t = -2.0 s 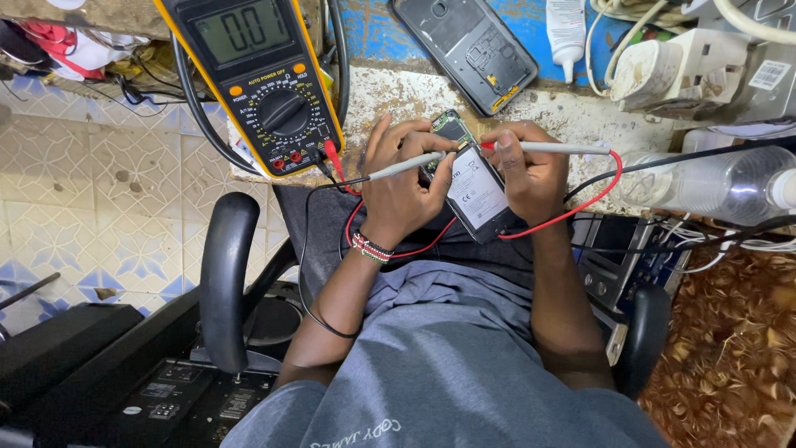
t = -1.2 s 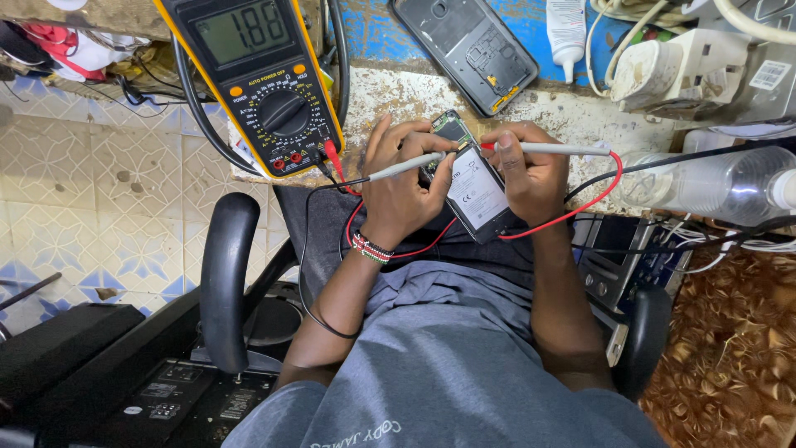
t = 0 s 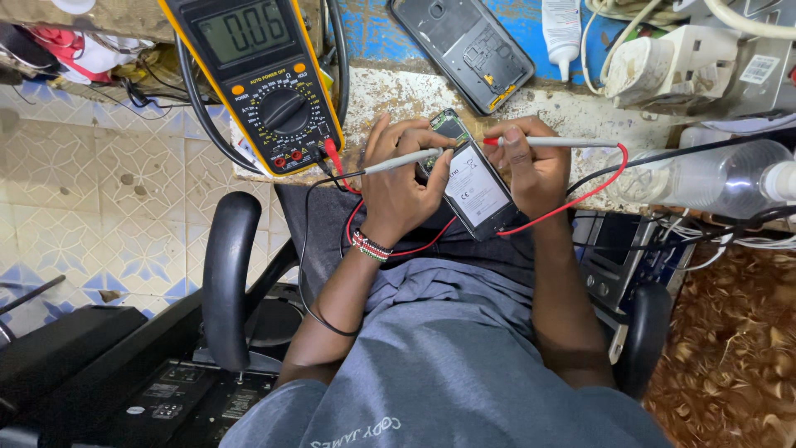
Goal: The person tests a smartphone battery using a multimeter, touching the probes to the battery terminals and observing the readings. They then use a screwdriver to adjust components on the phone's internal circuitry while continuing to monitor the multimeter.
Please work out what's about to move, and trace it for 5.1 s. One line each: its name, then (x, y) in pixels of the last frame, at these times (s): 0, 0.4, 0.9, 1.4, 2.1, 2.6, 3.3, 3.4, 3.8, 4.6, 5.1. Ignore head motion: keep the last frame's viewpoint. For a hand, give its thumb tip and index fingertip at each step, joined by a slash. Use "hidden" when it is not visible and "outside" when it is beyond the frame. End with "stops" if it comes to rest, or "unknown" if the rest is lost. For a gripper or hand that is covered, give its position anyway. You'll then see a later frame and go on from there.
grey multimeter probe with red lead: (552, 142) (561, 130) (512, 263) (392, 299) stops
grey multimeter probe with black lead: (400, 161) (389, 152) (372, 143) (351, 305) (381, 322) (347, 244) stops
green-handled screwdriver: hidden hidden hidden hidden hidden hidden (499, 143) (517, 189) (502, 229) (512, 192) (506, 189)
opened smartphone with exposed battery: (468, 174) (470, 170) (469, 162) (431, 125) stops
left hand: (451, 151)/(445, 143) (451, 150)/(443, 141) (432, 150)/(424, 141) (389, 327)/(411, 328) (362, 310)/(386, 288) (258, 316)/(292, 277) (392, 276)/(412, 250) (420, 248)/(441, 227) (449, 239)/(452, 210) (453, 203)/(448, 168) (452, 201)/(446, 169)
right hand: (515, 124)/(491, 132) (526, 123)/(497, 130) (479, 252)/(478, 233) (486, 256)/(497, 224) (443, 201)/(477, 143) outside (528, 149)/(525, 139) (548, 190)/(533, 177) (546, 224)/(516, 219) (509, 196)/(522, 189) (504, 192)/(513, 183)

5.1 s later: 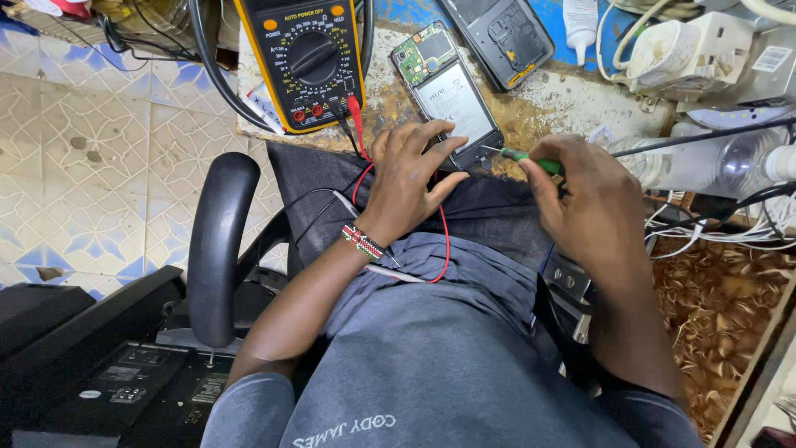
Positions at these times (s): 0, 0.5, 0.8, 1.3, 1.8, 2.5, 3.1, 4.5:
green-handled screwdriver: (530, 161) (527, 155) (523, 153) (515, 150) (507, 147) (508, 158) (517, 160) (548, 139)
left hand: (465, 175)/(464, 141) (465, 175)/(465, 140) (466, 176)/(466, 142) (466, 178)/(465, 143) (464, 178)/(464, 141) (463, 177)/(464, 143) (464, 173)/(466, 141) (465, 168)/(452, 167)
right hand: (528, 163)/(538, 154) (505, 149)/(557, 164) (503, 164)/(516, 154) (502, 157)/(509, 150) (510, 155)/(497, 128) (522, 169)/(508, 151) (527, 172)/(514, 156) (550, 144)/(549, 131)

